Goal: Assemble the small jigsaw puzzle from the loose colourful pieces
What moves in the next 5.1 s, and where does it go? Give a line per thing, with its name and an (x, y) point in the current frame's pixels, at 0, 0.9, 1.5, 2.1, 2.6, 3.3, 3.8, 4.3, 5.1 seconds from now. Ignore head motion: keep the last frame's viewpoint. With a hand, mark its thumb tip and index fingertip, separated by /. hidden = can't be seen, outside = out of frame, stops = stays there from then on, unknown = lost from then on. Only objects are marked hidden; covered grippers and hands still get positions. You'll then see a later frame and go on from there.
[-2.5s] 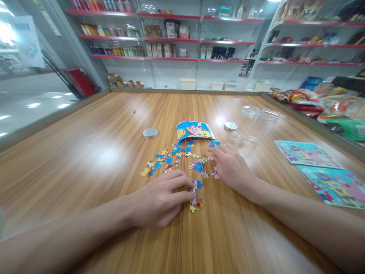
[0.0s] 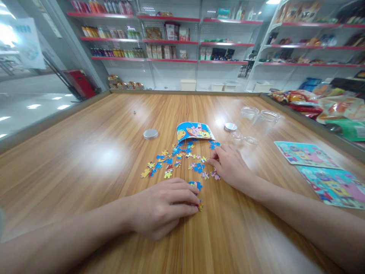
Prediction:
left hand: (185, 216)/(202, 217) (178, 196)/(201, 191) (189, 194)/(200, 181) (187, 190)/(189, 189) (188, 187)/(192, 180) (187, 198)/(200, 192) (182, 173)/(192, 172) (162, 165)/(164, 176) (162, 157)/(173, 145)
right hand: (210, 159)/(214, 160) (203, 177)/(199, 170) (197, 188)/(193, 174) (198, 198)/(190, 183) (202, 183)/(193, 176) (216, 156)/(213, 152) (217, 154)/(212, 152) (214, 163)/(209, 165) (206, 176)/(198, 175)

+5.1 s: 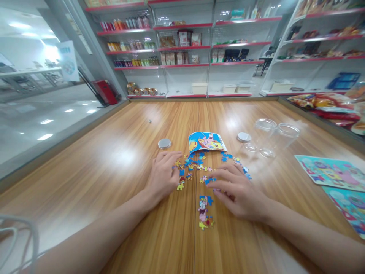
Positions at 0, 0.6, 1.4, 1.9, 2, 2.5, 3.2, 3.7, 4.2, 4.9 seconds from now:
partly assembled puzzle section: (204, 212) (204, 212) (204, 212) (204, 212) (204, 212) (204, 203) (205, 193) (202, 185) (204, 185) (203, 201)
left hand: (174, 168)/(185, 157) (187, 176)/(194, 169) (189, 180)/(197, 178) (189, 178)/(194, 175) (191, 183)/(199, 180) (200, 206)/(199, 206) (199, 206)/(207, 205) (198, 197)/(202, 198) (197, 199)/(203, 200) (199, 214)/(200, 219)
right hand: (217, 191)/(209, 189) (214, 195)/(204, 191) (212, 194)/(203, 181) (212, 193)/(205, 187) (214, 189)/(208, 187) (213, 191)/(207, 183) (218, 186)/(211, 181) (218, 187)/(209, 183) (221, 191)/(208, 186) (219, 236)/(222, 237)

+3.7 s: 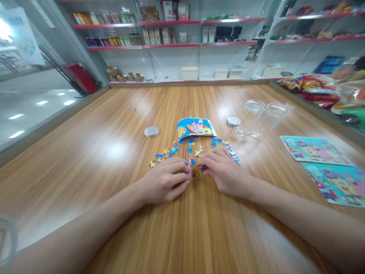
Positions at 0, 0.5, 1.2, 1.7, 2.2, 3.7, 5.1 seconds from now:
partly assembled puzzle section: (192, 170) (194, 170) (193, 185) hidden hidden (193, 188) (193, 188)
left hand: (187, 182)/(192, 182) (187, 184)/(193, 184) (189, 197)/(190, 202) unknown
right hand: (208, 171)/(199, 168) (210, 175)/(198, 171) (207, 215)/(210, 215) (208, 216)/(213, 216) (208, 208)/(208, 211) (199, 175)/(203, 158) (196, 180)/(208, 155)

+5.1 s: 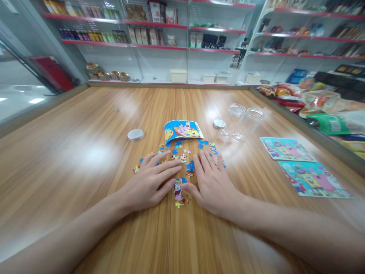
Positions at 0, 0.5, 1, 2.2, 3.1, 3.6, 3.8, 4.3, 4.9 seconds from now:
partly assembled puzzle section: (179, 193) (179, 193) (179, 191) (179, 185) (179, 185) (179, 186) (180, 192) stops
blue and yellow puzzle piece: hidden (209, 153) (205, 154) (189, 191) (189, 192) (189, 194) (190, 197) (194, 200) (194, 200)
left hand: (172, 181)/(184, 171) (173, 200)/(187, 199) (171, 198)/(184, 199) (171, 193)/(183, 194) (172, 192)/(181, 193) (171, 190)/(180, 194) (169, 184)/(181, 183) (151, 165)/(165, 160) (165, 175)/(179, 170)
right hand: (183, 183)/(195, 157) (206, 152)/(207, 153) (204, 153)/(208, 152) (192, 189)/(193, 189) (192, 188)/(196, 193) (194, 192)/(200, 197) (194, 194)/(199, 198) (195, 199)/(199, 202) (193, 175)/(190, 174)

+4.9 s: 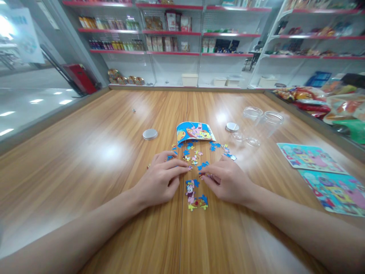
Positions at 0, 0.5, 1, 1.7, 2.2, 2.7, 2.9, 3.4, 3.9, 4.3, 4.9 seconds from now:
pink puzzle piece: (190, 167) (190, 183) hidden hidden hidden hidden hidden hidden (186, 171) stops
left hand: (177, 175)/(191, 171) (180, 185)/(194, 184) (181, 193)/(197, 196) (181, 181)/(195, 177) (181, 181)/(197, 176) (183, 182)/(198, 175) (182, 181)/(198, 176) (179, 184)/(195, 187) (177, 177)/(186, 182) (159, 160)/(166, 163) (157, 156)/(164, 159)
right hand: (205, 177)/(202, 176) (205, 177)/(204, 175) (209, 174)/(205, 175) (203, 170)/(200, 162) (216, 158)/(209, 151) (207, 164)/(200, 159) (210, 163)/(201, 162) (207, 163)/(199, 159) (207, 160)/(204, 162) (207, 161)/(205, 160) (201, 180)/(193, 170)

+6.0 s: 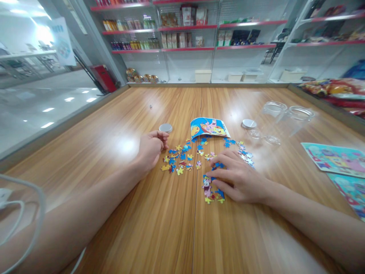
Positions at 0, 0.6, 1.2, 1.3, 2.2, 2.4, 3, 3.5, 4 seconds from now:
multicoloured puzzle piece: hidden hidden (170, 146) (172, 146) (175, 146) (174, 144) (210, 185) (210, 190) (211, 189)
left hand: (162, 144)/(166, 138) (166, 145)/(175, 142) (168, 142)/(169, 140) (170, 144)/(170, 143) (176, 145)/(170, 146) (177, 144)/(170, 145) (206, 199)/(208, 195) (202, 203)/(210, 203) (201, 202)/(212, 204)
right hand: (215, 183)/(208, 178) (215, 181)/(211, 181) (219, 176)/(216, 177) (221, 172)/(219, 174) (224, 165)/(222, 168) (224, 166)/(221, 168) (216, 181)/(220, 186) (214, 187)/(223, 190) (220, 181)/(228, 187)

